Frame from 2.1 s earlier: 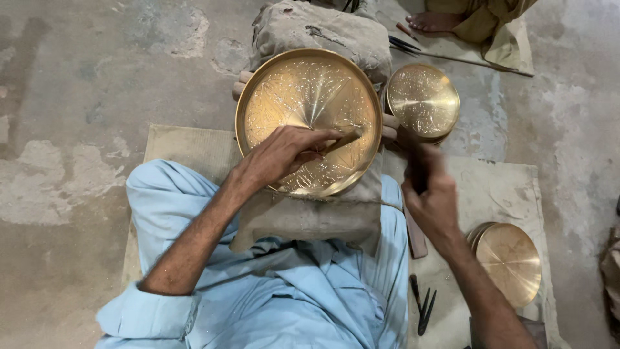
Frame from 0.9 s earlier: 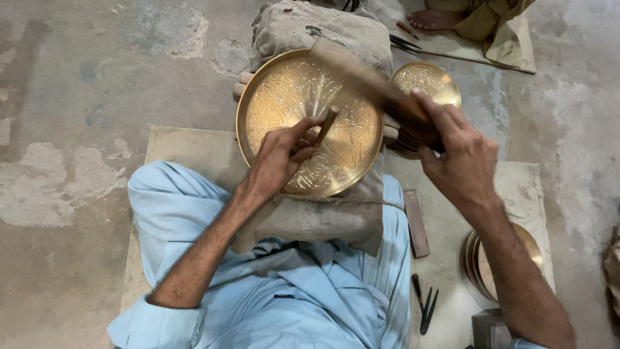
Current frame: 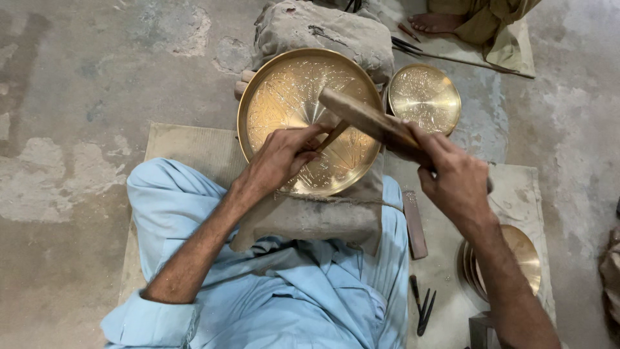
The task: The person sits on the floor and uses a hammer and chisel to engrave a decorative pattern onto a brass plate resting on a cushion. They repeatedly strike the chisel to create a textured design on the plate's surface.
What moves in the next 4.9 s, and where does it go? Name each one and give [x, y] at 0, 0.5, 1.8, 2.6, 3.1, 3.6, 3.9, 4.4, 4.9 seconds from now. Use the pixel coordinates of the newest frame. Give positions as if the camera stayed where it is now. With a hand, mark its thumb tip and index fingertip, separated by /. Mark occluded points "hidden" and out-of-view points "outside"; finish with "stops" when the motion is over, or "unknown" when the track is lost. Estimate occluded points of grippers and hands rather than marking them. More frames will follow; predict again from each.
small metal chisel: [332, 137] [321, 131] [336, 141] [317, 131] [325, 139] [334, 140] [327, 137] stops
wooden stick mallet: [392, 134] [406, 110] [434, 120] [401, 128] [402, 133] [422, 136] [402, 135] [404, 141] [406, 132]
left hand: [319, 158]/[331, 129] [315, 153]/[320, 127] [319, 159]/[339, 129] [315, 152]/[320, 121] [315, 158]/[324, 127] [319, 160]/[335, 124] [318, 157]/[326, 124] stops
right hand: [423, 170]/[415, 126] [429, 157]/[427, 102] [423, 161]/[443, 119] [432, 166]/[424, 116] [426, 157]/[407, 116] [423, 164]/[425, 116] [436, 158]/[416, 118] [436, 166]/[417, 123] [434, 158]/[413, 116]

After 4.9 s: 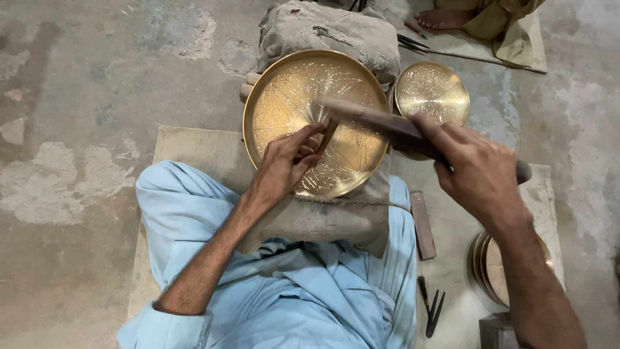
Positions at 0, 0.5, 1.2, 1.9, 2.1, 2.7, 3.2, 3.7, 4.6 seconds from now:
small metal chisel: [327, 137] [337, 139] [317, 137] [318, 136] [320, 136] [276, 120] [295, 102] [314, 123] [313, 125]
wooden stick mallet: [409, 134] [413, 143] [403, 116] [397, 117] [393, 110] [404, 88] [406, 133] [394, 130] [401, 105]
left hand: [321, 158]/[326, 127] [325, 161]/[336, 127] [316, 156]/[317, 128] [318, 156]/[318, 127] [320, 158]/[318, 126] [288, 139]/[270, 109] [301, 125]/[289, 88] [314, 146]/[314, 114] [312, 146]/[313, 117]
right hand: [438, 160]/[417, 117] [438, 176]/[425, 132] [429, 158]/[430, 110] [415, 146]/[392, 99] [411, 141]/[403, 111] [391, 128]/[410, 105] [387, 164]/[400, 142] [382, 185]/[389, 161] [434, 126]/[406, 87]

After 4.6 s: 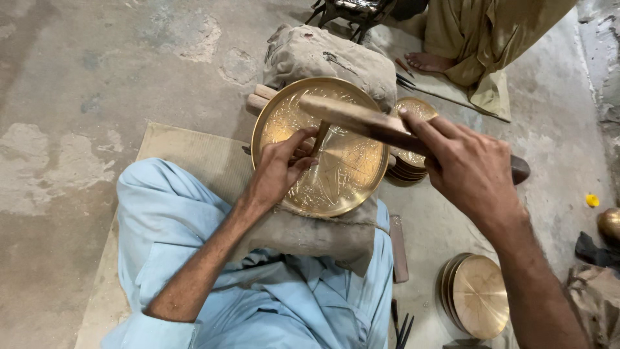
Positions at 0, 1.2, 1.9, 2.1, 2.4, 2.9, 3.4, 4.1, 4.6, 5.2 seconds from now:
small metal chisel: [320, 140] [317, 139] [324, 139] [324, 141] [316, 139] [305, 139] [310, 142] [326, 144] [322, 140] [315, 140]
wooden stick mallet: [402, 134] [418, 102] [404, 128] [425, 104] [411, 119] [388, 85] [393, 100] [412, 122] [417, 101] [405, 125]
left hand: [316, 160]/[321, 132] [316, 160]/[317, 130] [313, 160]/[322, 131] [313, 160]/[321, 130] [315, 160]/[315, 131] [312, 158]/[305, 133] [314, 163]/[306, 136] [316, 162]/[326, 133] [313, 158]/[319, 131] [313, 160]/[313, 132]
right hand: [428, 156]/[410, 119] [426, 150]/[434, 96] [432, 160]/[428, 118] [436, 154]/[446, 101] [428, 154]/[417, 104] [415, 129]/[409, 75] [419, 148]/[414, 91] [432, 154]/[429, 108] [429, 151]/[435, 98] [428, 138]/[405, 106]

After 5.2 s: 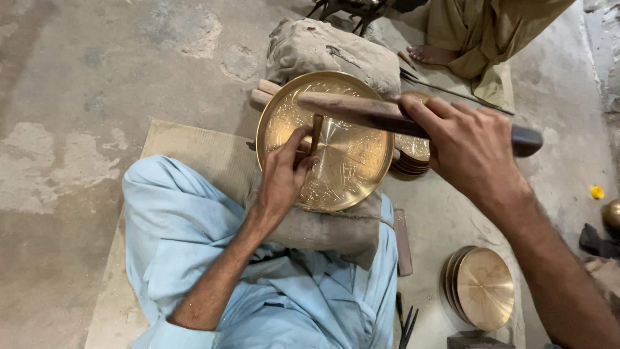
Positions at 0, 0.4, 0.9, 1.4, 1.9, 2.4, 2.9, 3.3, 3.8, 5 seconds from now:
small metal chisel: [316, 135] [311, 138] [317, 139] [325, 138] [321, 137] [313, 138] [306, 143] [328, 141] [329, 139] [312, 141]
wooden stick mallet: [407, 119] [389, 85] [403, 101] [407, 122] [409, 114] [409, 80] [401, 94] [407, 117] [422, 109] [402, 127]
left hand: [313, 156]/[314, 127] [317, 157]/[310, 127] [317, 158]/[315, 128] [316, 160]/[324, 130] [314, 158]/[320, 129] [314, 159]/[310, 128] [315, 162]/[302, 133] [317, 161]/[326, 130] [313, 159]/[327, 128] [314, 161]/[310, 133]
right hand: [430, 133]/[408, 100] [417, 118]/[412, 68] [428, 141]/[424, 89] [432, 153]/[425, 107] [435, 147]/[421, 99] [422, 130]/[422, 72] [427, 128]/[420, 75] [433, 154]/[427, 104] [431, 153]/[439, 104] [435, 142]/[410, 106]

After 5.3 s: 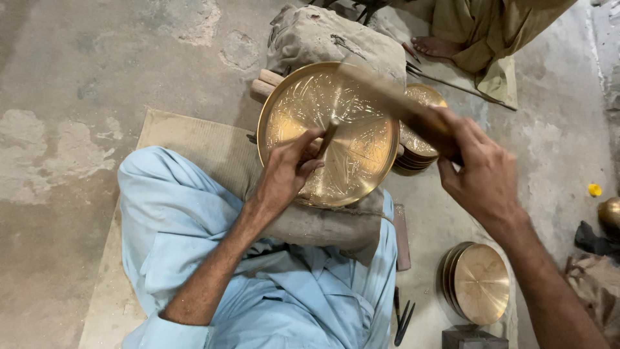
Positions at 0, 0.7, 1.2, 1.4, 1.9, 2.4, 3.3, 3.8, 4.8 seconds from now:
wooden stick mallet: [418, 118] [420, 127] [419, 124] [426, 91] [407, 96] [418, 128] [419, 131] [417, 129] [429, 137]
left hand: [324, 162]/[325, 131] [320, 155]/[329, 126] [319, 154]/[325, 125] [320, 155]/[319, 122] [317, 157]/[313, 127] [316, 157]/[321, 126] [319, 157]/[326, 127] [315, 158]/[313, 127] [317, 161]/[325, 128]
right hand: [444, 151]/[440, 108] [453, 153]/[439, 111] [436, 152]/[434, 127] [439, 143]/[446, 93] [431, 125]/[433, 79] [452, 148]/[427, 110] [447, 147]/[427, 117] [442, 142]/[417, 112] [458, 161]/[439, 119]

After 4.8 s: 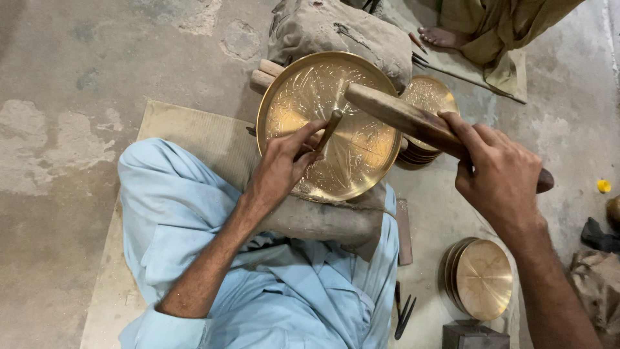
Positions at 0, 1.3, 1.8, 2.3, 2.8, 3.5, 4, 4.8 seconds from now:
small metal chisel: [328, 132] [319, 134] [332, 135] [336, 138] [331, 132] [329, 137] [325, 137] [279, 131]
wooden stick mallet: [436, 133] [424, 107] [429, 134] [439, 127] [432, 118] [432, 110] [435, 110] [428, 137]
left hand: [318, 156]/[327, 122] [321, 157]/[318, 124] [320, 154]/[332, 122] [320, 158]/[336, 129] [322, 157]/[328, 124] [316, 158]/[328, 129] [316, 159]/[325, 123] [292, 146]/[288, 119]
right hand: [466, 158]/[448, 114] [443, 150]/[447, 97] [459, 164]/[444, 120] [447, 163]/[449, 118] [444, 160]/[444, 113] [440, 157]/[452, 111] [451, 153]/[460, 108] [458, 163]/[449, 126]

